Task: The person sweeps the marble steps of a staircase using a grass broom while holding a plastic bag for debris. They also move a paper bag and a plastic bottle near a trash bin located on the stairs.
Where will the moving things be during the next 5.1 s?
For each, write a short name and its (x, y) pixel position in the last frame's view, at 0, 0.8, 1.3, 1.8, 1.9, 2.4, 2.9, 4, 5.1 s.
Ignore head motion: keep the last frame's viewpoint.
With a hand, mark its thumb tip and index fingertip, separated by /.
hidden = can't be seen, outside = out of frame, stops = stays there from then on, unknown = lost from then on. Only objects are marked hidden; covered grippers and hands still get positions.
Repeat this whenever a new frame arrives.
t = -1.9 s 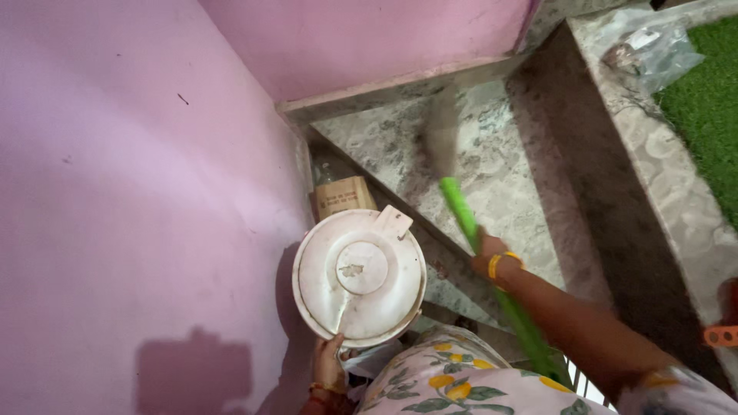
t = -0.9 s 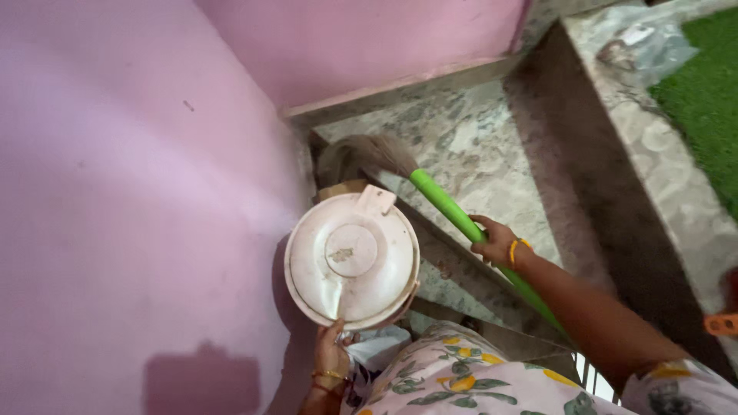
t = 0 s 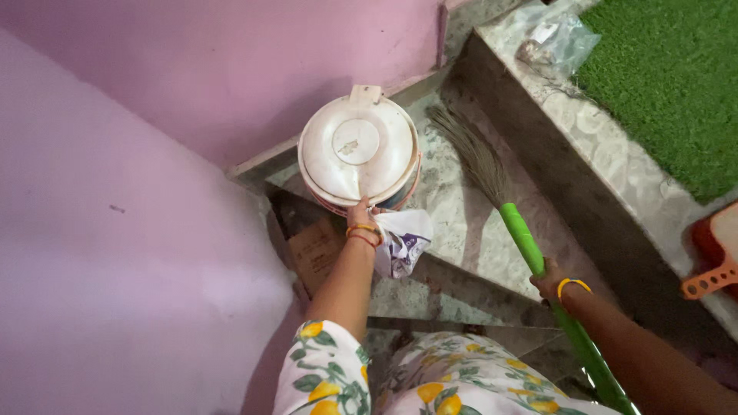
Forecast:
grass broom with green handle: (521, 234) (558, 236) (522, 318) (615, 347) (608, 355) (547, 354) (566, 361) outside (508, 348)
white plastic bag with purple print: (400, 241) (421, 275) (447, 318) (466, 329) (467, 331) (452, 346) (463, 340) (444, 326) (399, 411)
left hand: (366, 195)/(363, 196) (413, 255)/(404, 238) (429, 308)/(433, 301) (452, 318)/(458, 317) (454, 323)/(460, 322) (444, 329)/(451, 330) (466, 330)/(473, 330) (438, 319)/(427, 339) (379, 386)/(376, 380)
right hand: (527, 276)/(537, 257) (564, 286)/(577, 260) (572, 374)/(565, 337) outside/(647, 397) outside/(637, 400) outside/(598, 398) outside/(595, 404) outside (537, 388)/(539, 377)

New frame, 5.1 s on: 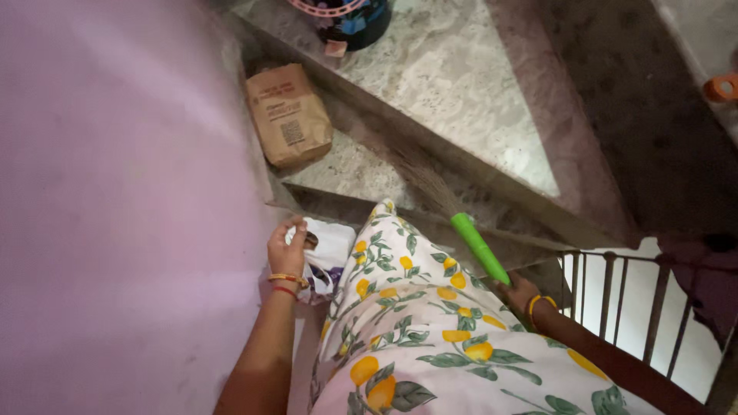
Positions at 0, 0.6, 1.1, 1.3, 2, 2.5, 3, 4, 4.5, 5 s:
grass broom with green handle: (473, 236) (461, 224) (437, 203) (470, 215) (446, 227) (418, 247) (454, 257) (509, 284) (460, 305) (462, 274)
white plastic bag with purple print: (323, 258) (320, 199) (309, 210) (294, 219) (359, 286) (359, 296) (373, 278) (381, 283) (384, 283) (388, 277)
left hand: (304, 226)/(303, 221) (313, 209)/(295, 190) (291, 215)/(277, 199) (277, 243)/(265, 225) (339, 287)/(338, 284) (350, 289)/(349, 282) (359, 282)/(361, 277) (373, 287)/(375, 284) (380, 285)/(382, 283) (390, 283)/(392, 279)
right hand: (493, 280)/(500, 274) (490, 267)/(499, 268) (462, 235)/(468, 230) (489, 254)/(496, 231) (478, 280)/(481, 245) (439, 294)/(441, 266) (497, 327)/(496, 285) (530, 362)/(542, 326) (497, 368)/(497, 330) (479, 336)/(488, 308)

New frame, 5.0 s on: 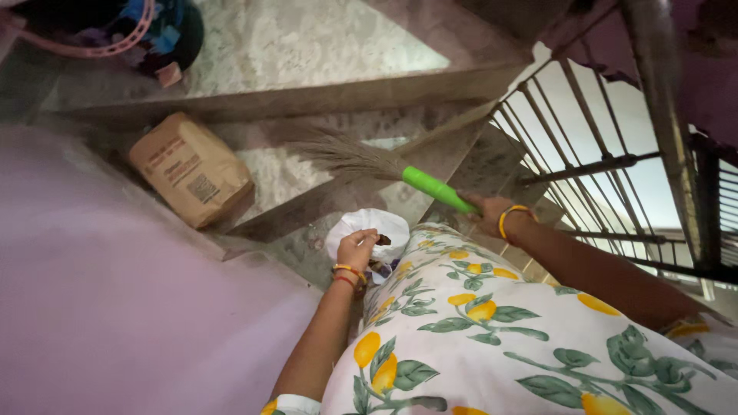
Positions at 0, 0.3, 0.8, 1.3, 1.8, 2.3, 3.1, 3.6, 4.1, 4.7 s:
grass broom with green handle: (424, 184) (520, 189) (567, 264) (427, 164) (426, 139) (423, 125) (380, 127) (337, 143) (325, 143) (334, 176)
white plastic bag with purple print: (374, 237) (389, 227) (399, 231) (352, 217) (370, 113) outside outside stops
brown paper bag: (190, 171) (190, 171) (190, 171) (190, 171) (190, 171) (190, 171) (190, 171) (190, 171) (192, 170) (214, 187)
left hand: (375, 237)/(374, 233) (390, 229)/(390, 225) (394, 234)/(388, 230) (363, 207)/(351, 196) (365, 39)/(355, 25) outside (344, 116)/(332, 111) (263, 204)/(267, 214) (217, 199)/(237, 202) (251, 218)/(256, 205)
right hand: (473, 220)/(464, 194) (549, 239)/(553, 213) (603, 321)/(609, 299) (480, 200)/(469, 173) (463, 156)/(444, 135) (469, 140)/(444, 122) (425, 137)/(412, 121) (372, 156)/(366, 138) (360, 153)/(350, 136) (349, 167)/(336, 141)

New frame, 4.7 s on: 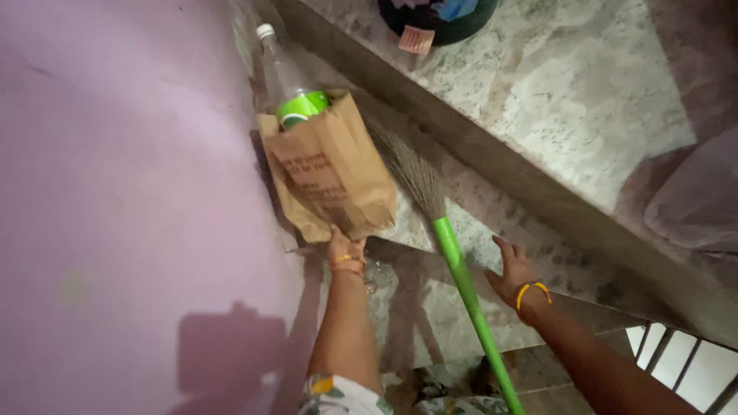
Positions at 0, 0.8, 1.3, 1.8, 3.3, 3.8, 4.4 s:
black pedal trash bin with white lid: (436, 16) (436, 16) (436, 16) (436, 16) (436, 16) outside outside
brown paper bag: (330, 171) (539, 261) (636, 271) (680, 274) outside outside outside
clear plastic bottle with green label: (293, 95) (407, 81) (515, 91) outside (447, 109) outside outside
left hand: (332, 222)/(345, 211) (420, 269)/(414, 253) (446, 176)/(369, 139) unknown
right hand: (484, 273)/(493, 235) (645, 308)/(641, 261) (675, 268)/(685, 243) (688, 269)/(699, 214) outside outside outside

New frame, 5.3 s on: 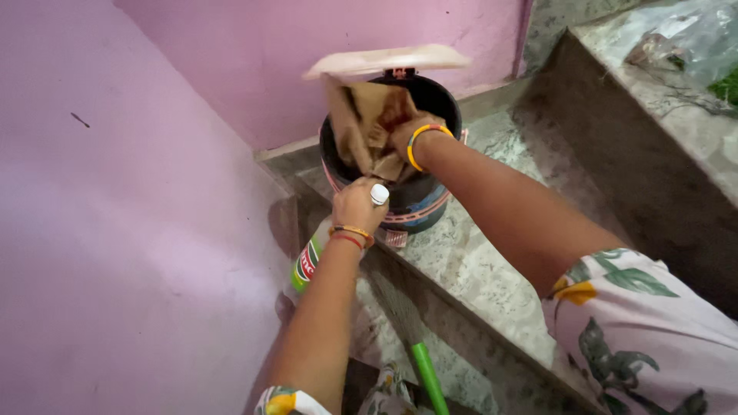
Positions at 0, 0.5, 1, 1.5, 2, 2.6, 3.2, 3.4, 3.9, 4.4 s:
black pedal trash bin with white lid: (394, 156) (394, 156) (394, 156) (393, 153) (379, 136) (379, 142) stops
brown paper bag: (371, 129) (380, 141) (390, 156) hidden hidden hidden hidden hidden hidden hidden
clear plastic bottle with green label: (314, 256) (315, 254) (320, 257) (370, 282) (366, 307) (424, 336) (488, 139) (475, 127) (471, 129) (471, 141)
left hand: (384, 198)/(381, 185) (385, 198)/(381, 192) (389, 192)/(381, 184) (378, 223)/(363, 197) (380, 263)/(367, 250) (415, 275)/(388, 255) (442, 295)/(431, 272) (436, 295)/(429, 274) (429, 311)/(425, 295) (443, 346)/(439, 326)
right hand: (407, 155)/(401, 148) (400, 152)/(395, 152) (429, 175)/(416, 173) (409, 206)/(404, 155) (406, 172)/(382, 139) (422, 350)/(444, 275) (463, 173)/(507, 152) (454, 155)/(494, 132) (450, 153)/(496, 127) (449, 252)/(481, 226)

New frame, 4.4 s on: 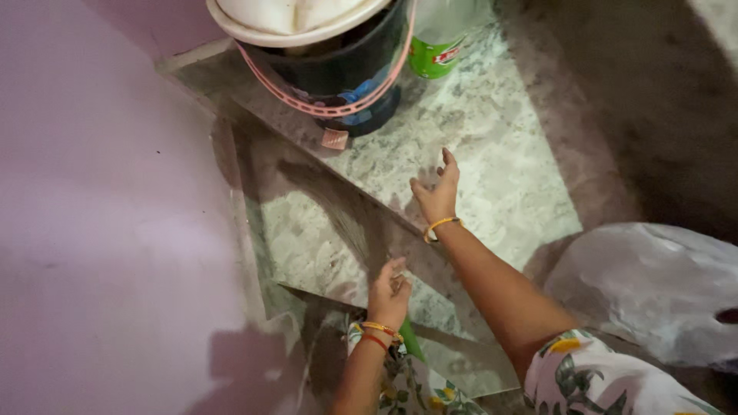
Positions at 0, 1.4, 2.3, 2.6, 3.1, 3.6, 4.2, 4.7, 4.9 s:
grass broom with green handle: (408, 334) (408, 334) (408, 334) (408, 334) (408, 334) (393, 305) (419, 301) (485, 361) (479, 388)
clear plastic bottle with green label: (441, 35) (443, 7) (445, 5) (444, 12) (444, 12) hidden hidden hidden hidden
left hand: (408, 281)/(403, 261) (408, 215)/(396, 180) (410, 229)/(397, 191) (408, 230)/(394, 194) (398, 305)/(382, 280) (395, 368)/(384, 348) (411, 393)/(396, 366) outside/(367, 411) outside/(357, 409)
right hand: (414, 178)/(450, 146) (427, 38)/(467, 6) (418, 32)/outside (424, 43)/outside (395, 259)/(395, 246) (415, 373)/(403, 341) (453, 333)/(460, 308) (509, 363)/(508, 336) (487, 373)/(485, 348)

